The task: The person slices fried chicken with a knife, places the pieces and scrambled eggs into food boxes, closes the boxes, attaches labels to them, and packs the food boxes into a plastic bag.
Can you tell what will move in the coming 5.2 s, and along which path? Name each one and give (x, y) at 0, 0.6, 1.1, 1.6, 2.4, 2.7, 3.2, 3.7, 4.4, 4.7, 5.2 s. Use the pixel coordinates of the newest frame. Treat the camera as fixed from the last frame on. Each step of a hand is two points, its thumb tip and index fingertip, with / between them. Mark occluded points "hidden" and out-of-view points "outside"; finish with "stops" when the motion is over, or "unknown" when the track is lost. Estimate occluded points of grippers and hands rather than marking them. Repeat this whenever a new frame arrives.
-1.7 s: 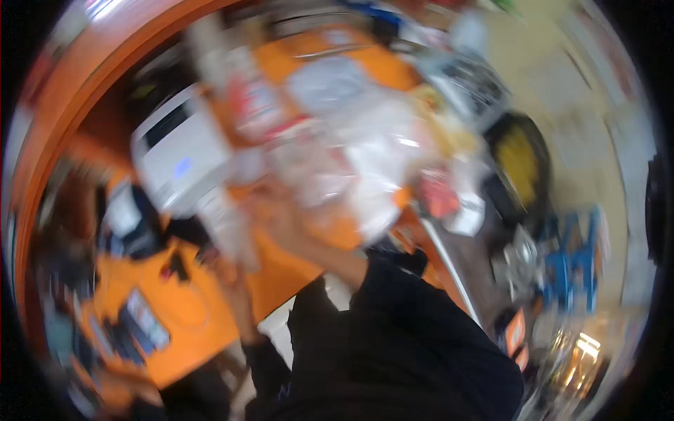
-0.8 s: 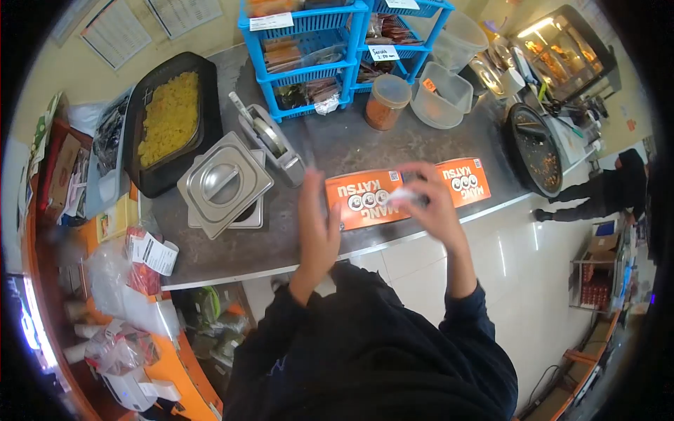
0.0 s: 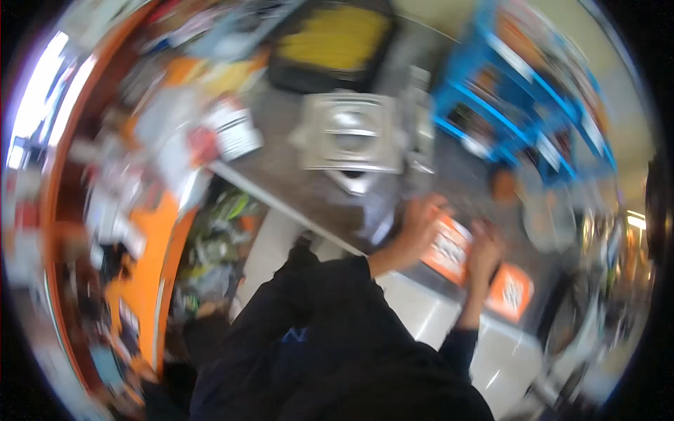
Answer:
orange and blue food box: (448, 248) hidden hidden hidden (444, 244) (444, 244) (444, 244) (444, 244) (443, 239) (437, 235) (439, 235)
orange and blue food box: (510, 292) (510, 292) (510, 292) (510, 292) (510, 292) (510, 292) (516, 296) (512, 295) (496, 289) (498, 281) (498, 280)
white printed label: hidden (120, 232) (120, 233) (110, 222) (280, 300) (464, 318) (530, 287) (519, 281) (517, 279) (518, 274) (518, 273)
left hand: (439, 228)/(446, 209) (119, 235)/(118, 245) (122, 239)/(122, 237) (123, 241)/(123, 239) (260, 301)/(247, 246) (456, 319)/(463, 268) (502, 316)/(524, 269) (500, 310)/(520, 267) (463, 254)/(448, 215) (453, 256)/(450, 216) (452, 242)/(450, 216)
right hand: (480, 231)/(477, 223) (136, 229)/(132, 227) (120, 236)/(115, 232) (109, 222)/(105, 218) (297, 310)/(288, 306) (473, 329)/(474, 322) (529, 290)/(535, 285) (520, 275)/(524, 268) (495, 307)/(510, 277) (494, 300)/(512, 272) unknown

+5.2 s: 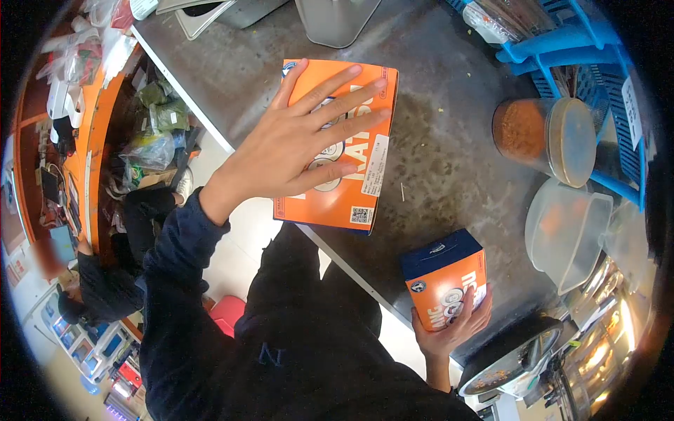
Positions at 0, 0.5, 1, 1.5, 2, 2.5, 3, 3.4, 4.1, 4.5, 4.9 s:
orange and blue food box: (337, 145) (334, 152) (331, 159) stops
orange and blue food box: (444, 280) (444, 279) (451, 276) (265, 142) stops
clear plastic bag: hidden hidden hidden (124, 12) (124, 12) outside hidden (46, 108) (50, 125) (50, 126) (49, 152)

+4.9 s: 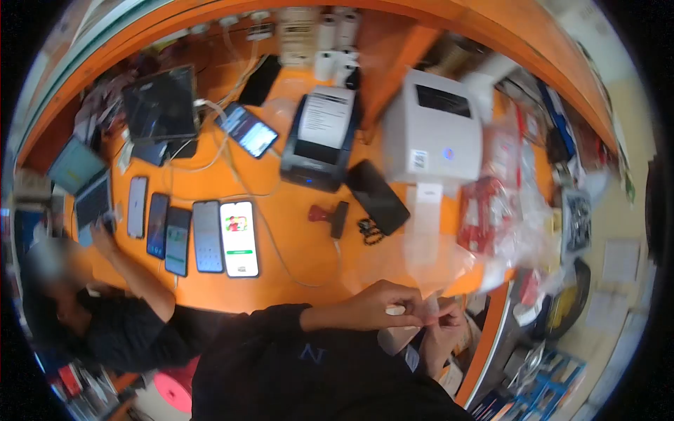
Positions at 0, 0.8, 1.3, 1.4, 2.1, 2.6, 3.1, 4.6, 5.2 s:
orange and blue food box: (495, 416) (495, 416) (495, 416) (495, 416) (495, 416) (495, 416) (495, 416) (495, 416) (547, 379)
clear plastic bag: (419, 300) (455, 365) (472, 400) (478, 405) (519, 380) (536, 388) (551, 370) (513, 347) (520, 322)
left hand: (420, 322)/(417, 315) (461, 377)/(465, 376) (475, 413)/(481, 409) (482, 412)/(492, 411) (533, 389)/(541, 389) (537, 387)/(545, 393) (560, 376)/(564, 368) (524, 348)/(526, 347) (530, 325)/(527, 322)
right hand: (421, 314)/(430, 316) (477, 396)/(488, 393) (491, 416)/(494, 418) (494, 420)/outside (509, 409)/(521, 405) (557, 397)/(561, 394) (562, 394)/(565, 392) (518, 403)/(544, 394) (535, 392)/(562, 376)

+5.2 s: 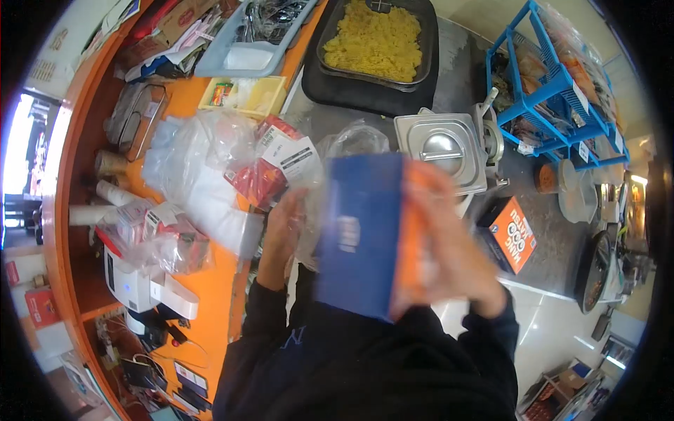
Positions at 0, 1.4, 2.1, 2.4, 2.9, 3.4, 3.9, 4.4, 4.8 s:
orange and blue food box: (509, 234) (509, 234) (509, 234) (509, 234) (509, 234) (501, 224) (399, 232) (332, 179) (332, 179)
orange and blue food box: (374, 237) (331, 186) (331, 186) (331, 186) (331, 186) (331, 186) (331, 186) hidden hidden
clear plastic bag: (332, 174) (264, 109) (264, 112) (255, 116) (304, 188) (335, 193) (286, 192) (257, 178) (294, 175)
wrapped plastic cutlery: hidden (246, 20) (247, 17) outside (353, 195) hidden hidden hidden hidden
left hand: (292, 198)/(300, 190) (242, 126)/(254, 124) (241, 128)/(254, 129) (233, 126)/(252, 118) (218, 183)/(239, 141) (242, 187)/(249, 167) (241, 172)/(260, 161) (214, 189)/(215, 183) (289, 221)/(279, 164)
right hand: (384, 286)/(394, 183) (244, 38)/(245, 40) (237, 37)/(241, 36) outside (370, 212)/(371, 193) (496, 257)/(522, 207) (377, 261)/(385, 148) (343, 266)/(356, 220) (281, 203)/(294, 185)

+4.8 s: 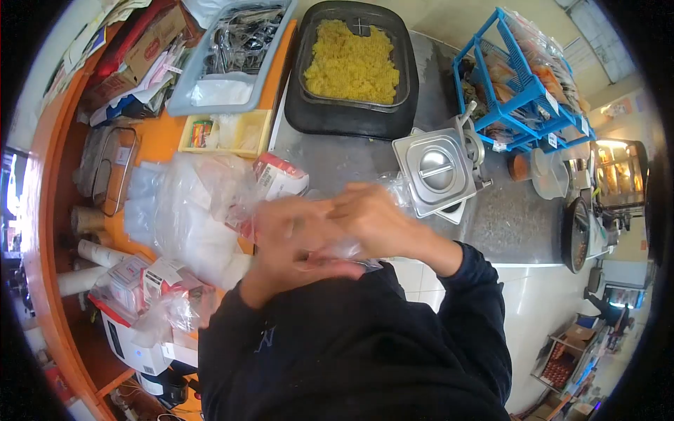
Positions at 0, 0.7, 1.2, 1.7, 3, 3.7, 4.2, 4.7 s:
clear plastic bag: (342, 226) (361, 234) (350, 222) (337, 231) (349, 232) (346, 221) (344, 216) (342, 213)
left hand: (345, 270)/(334, 221) (362, 235)/(351, 189) (368, 239)/(382, 214) (357, 236)/(365, 219) (351, 226)/(345, 213) (339, 230)/(340, 207) (340, 222)/(341, 209) (343, 225)/(342, 206)
right hand: (330, 253)/(340, 234) (353, 240)/(352, 220) (312, 268)/(289, 253) (249, 133)/(251, 136) (342, 226)/(348, 232) (360, 219)/(363, 218) (357, 223)/(360, 217) (363, 202)/(364, 198)

